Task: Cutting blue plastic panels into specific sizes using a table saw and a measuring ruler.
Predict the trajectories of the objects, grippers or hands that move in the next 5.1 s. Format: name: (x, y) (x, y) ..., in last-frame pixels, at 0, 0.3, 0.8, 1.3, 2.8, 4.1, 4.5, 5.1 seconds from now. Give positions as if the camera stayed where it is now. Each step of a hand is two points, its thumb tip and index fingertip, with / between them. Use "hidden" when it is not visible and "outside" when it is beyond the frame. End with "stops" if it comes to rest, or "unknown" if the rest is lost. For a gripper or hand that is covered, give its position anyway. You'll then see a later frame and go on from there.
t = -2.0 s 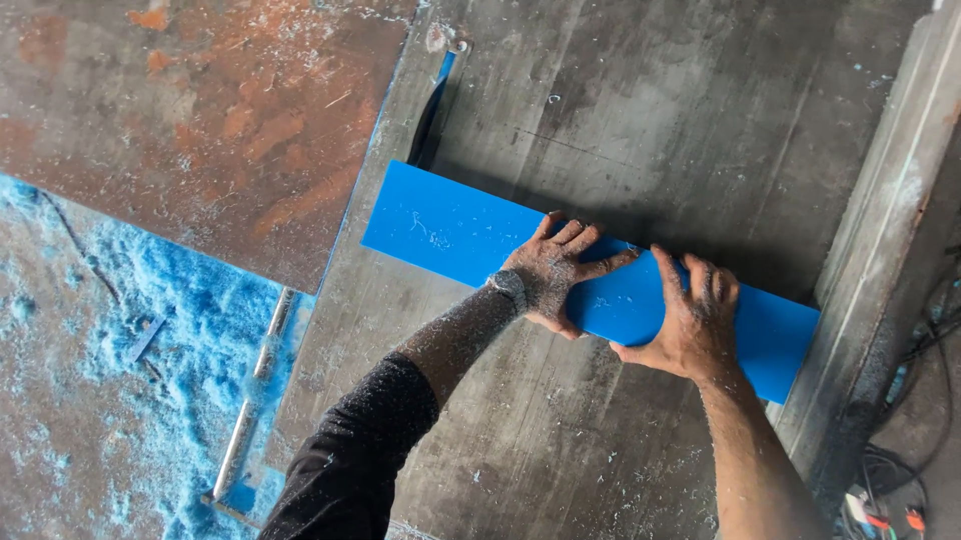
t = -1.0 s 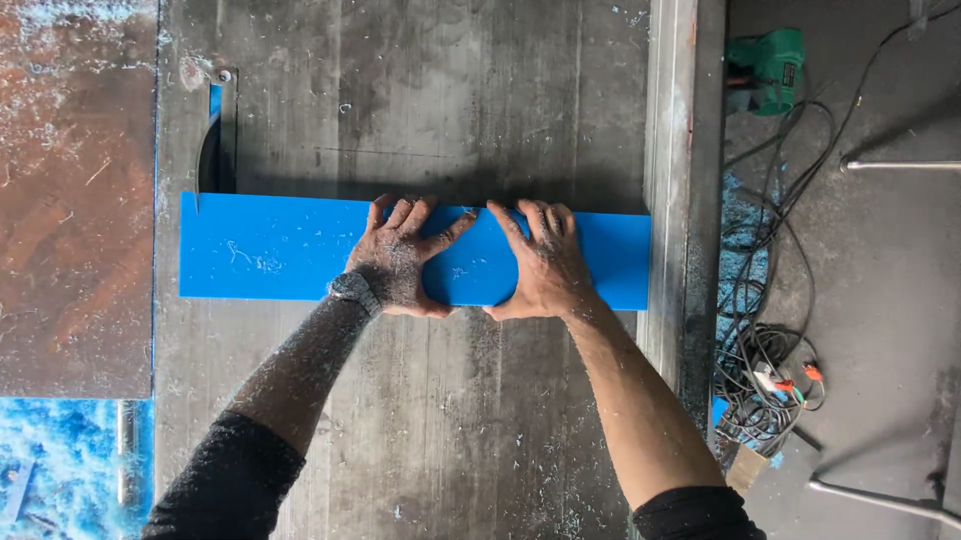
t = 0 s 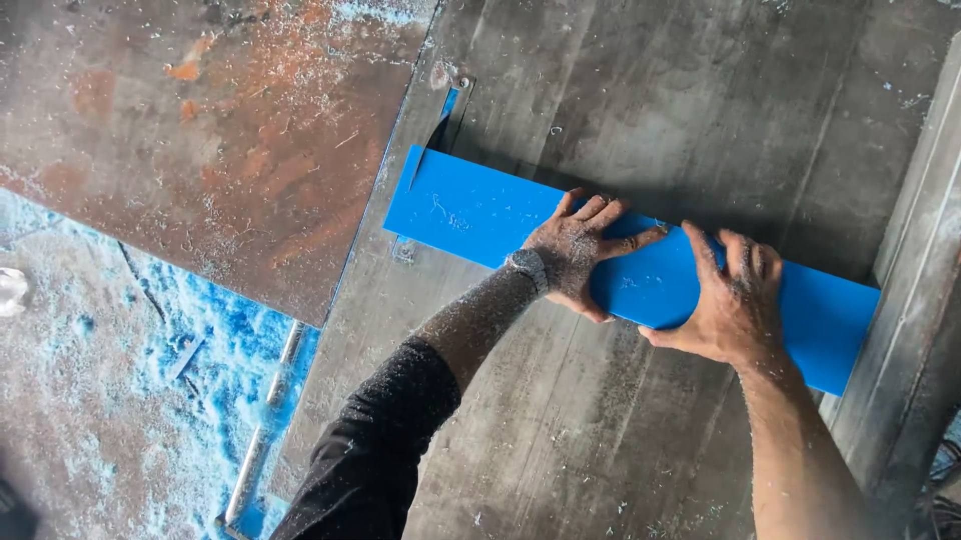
short blue plastic panel: (623, 268) (625, 260) (640, 232) (637, 151) outside stops
left hand: (600, 318)/(646, 238) (593, 319)/(655, 224) (599, 290)/(664, 193) (622, 220)/(691, 121) unknown
right hand: (653, 331)/(686, 221) (643, 324)/(684, 220) (652, 298)/(695, 188) (659, 281)/(719, 213) outside outside (99, 511)/(113, 512) (126, 425)/(153, 425)

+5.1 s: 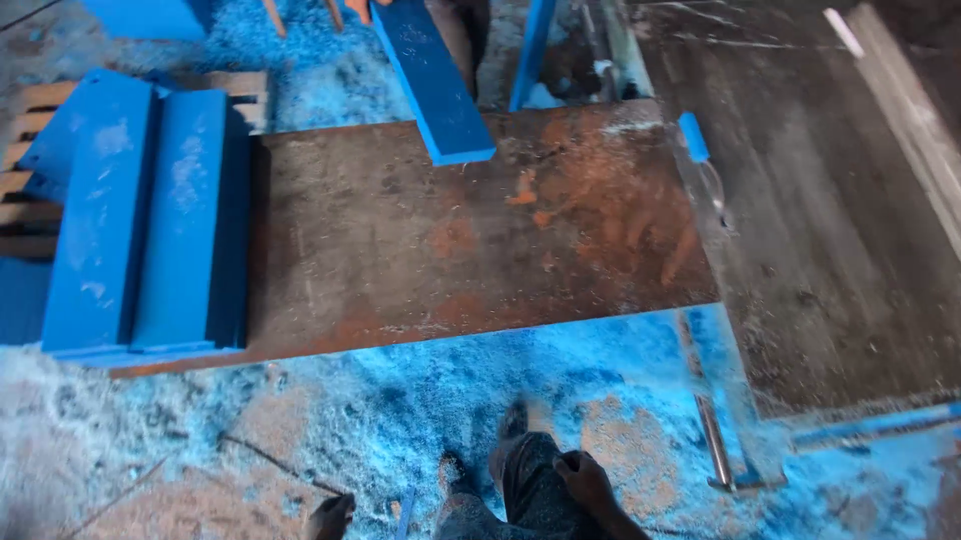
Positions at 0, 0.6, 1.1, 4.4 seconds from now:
left hand: (354, 483)/(358, 483) (439, 423)/(438, 427) (452, 356)/(453, 357) (518, 339)/(519, 355)
right hand: (558, 462)/(562, 462) (575, 377)/(576, 382) (561, 350)/(560, 358) unknown

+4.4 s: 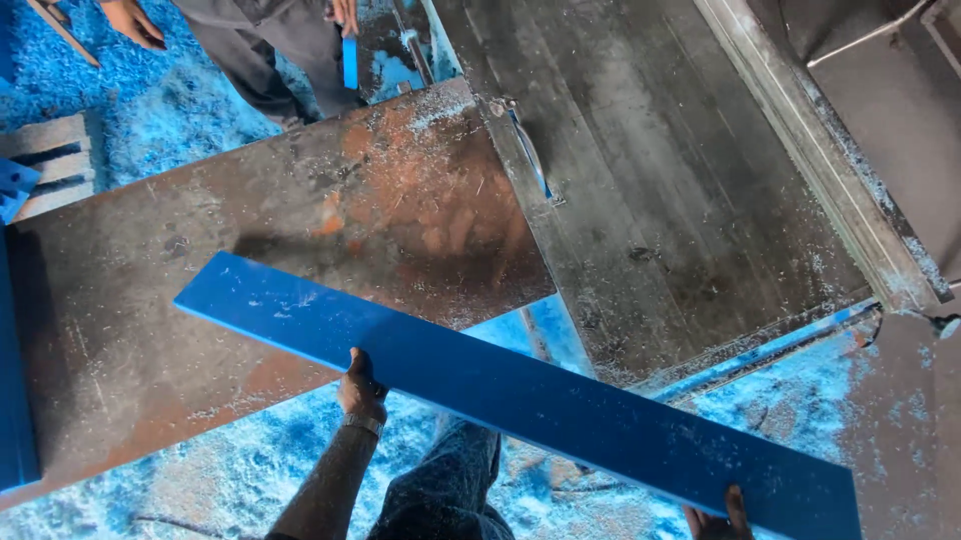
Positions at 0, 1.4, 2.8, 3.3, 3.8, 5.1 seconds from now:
long blue plastic panel: (503, 390) (559, 230) (559, 270) (544, 260) (534, 230) (535, 235)
left hand: (353, 346)/(367, 358) (460, 264)/(464, 296) (456, 343)/(427, 297) (447, 327)/(444, 254) (407, 330)/(408, 235) (401, 335)/(397, 249)

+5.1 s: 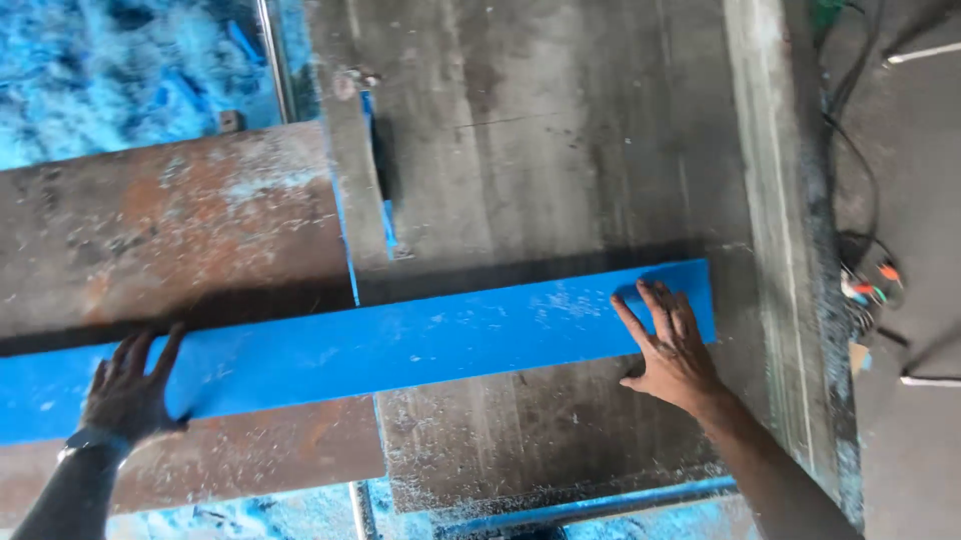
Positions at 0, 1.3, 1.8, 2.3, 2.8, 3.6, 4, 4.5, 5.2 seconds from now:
long blue plastic panel: (353, 353) (370, 319) (401, 315) (370, 317) (353, 309) (355, 301) (371, 296) (386, 296) (387, 285)
left hand: (186, 431)/(173, 327) (215, 412)/(188, 307) (255, 404)/(221, 303) (236, 410)/(188, 299) (253, 392)/(206, 284) (256, 392)/(211, 282) (260, 381)/(218, 273) (271, 378)/(230, 276) (268, 362)/(229, 261)
right hand: (625, 377)/(619, 295) (641, 305)/(611, 221) (557, 326)/(542, 237) (529, 330)/(511, 232) (534, 325)/(519, 222) (494, 321)/(479, 225) (487, 314)/(485, 225) (513, 317)/(493, 225) (507, 310)/(494, 213)

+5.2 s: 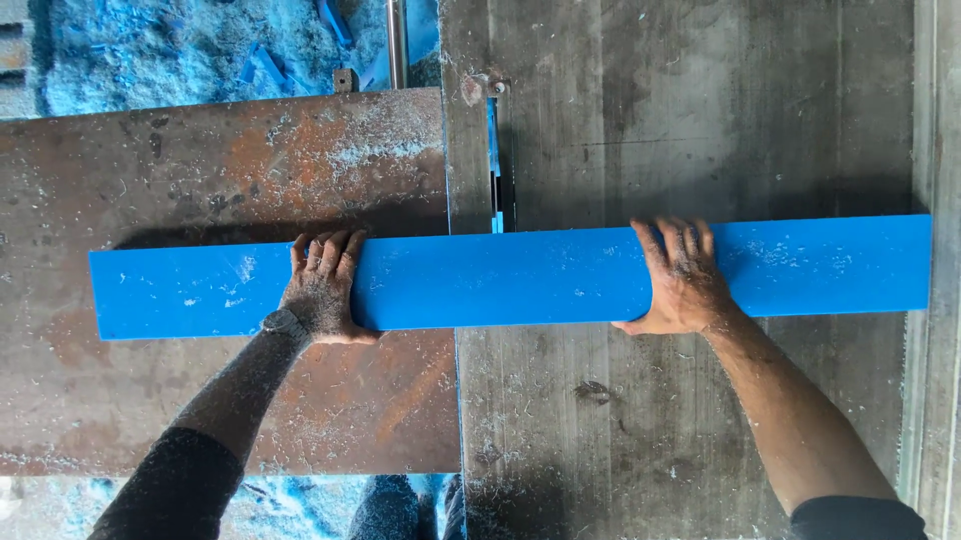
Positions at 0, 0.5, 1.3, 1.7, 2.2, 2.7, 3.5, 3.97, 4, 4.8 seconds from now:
long blue plastic panel: (508, 279) (486, 271) (475, 266) (476, 257) (468, 247) (499, 234) (480, 193) (234, 234) (228, 238) (338, 388)
cut blue plastic panel piece: hidden hidden hidden hidden hidden hidden hidden (684, 96) (682, 85) (688, 3)
left hand: (377, 336)/(360, 232) (352, 339)/(330, 224) (356, 336)/(334, 222) (358, 328)/(334, 212) (363, 314)/(337, 204) (369, 301)/(345, 191) (359, 276)/(335, 159) (311, 291)/(284, 176) (308, 295)/(281, 181) (419, 449)/(417, 353)
right hand: (622, 324)/(632, 223) (596, 310)/(617, 213) (602, 302)/(621, 203) (607, 297)/(624, 194) (614, 290)/(618, 183) (619, 276)/(625, 170) (614, 237)/(622, 129) (626, 172)/(631, 54) (626, 161)/(632, 43) (660, 484)/(681, 454)

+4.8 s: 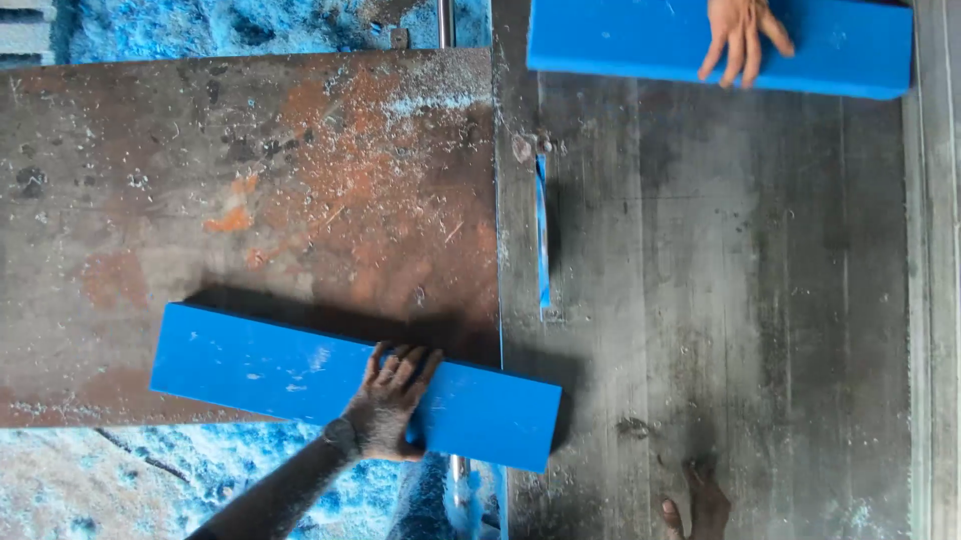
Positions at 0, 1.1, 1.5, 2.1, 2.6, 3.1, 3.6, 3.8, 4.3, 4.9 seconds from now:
long blue plastic panel: (354, 386) (643, 470) (672, 396) (687, 339) (721, 339) (708, 324) (708, 330) (704, 328) (684, 312) (684, 308)
left hand: (430, 453)/(438, 354) (600, 511)/(630, 431) (646, 452)/(668, 368) (647, 385)/(673, 302) (686, 387)/(691, 301) (651, 379)/(686, 291) (707, 371)/(731, 304) (698, 379)/(725, 302) (679, 364)/(708, 280) (684, 359)/(713, 274)
right hand: (665, 501)/(686, 471) (712, 509)/(722, 432) (762, 421)/(754, 339) (764, 377)/(763, 295) (781, 379)/(784, 294) (773, 372)/(780, 291) (749, 369)/(754, 286) (746, 365)/(752, 282) (745, 352)/(742, 266) (742, 349)/(743, 264)

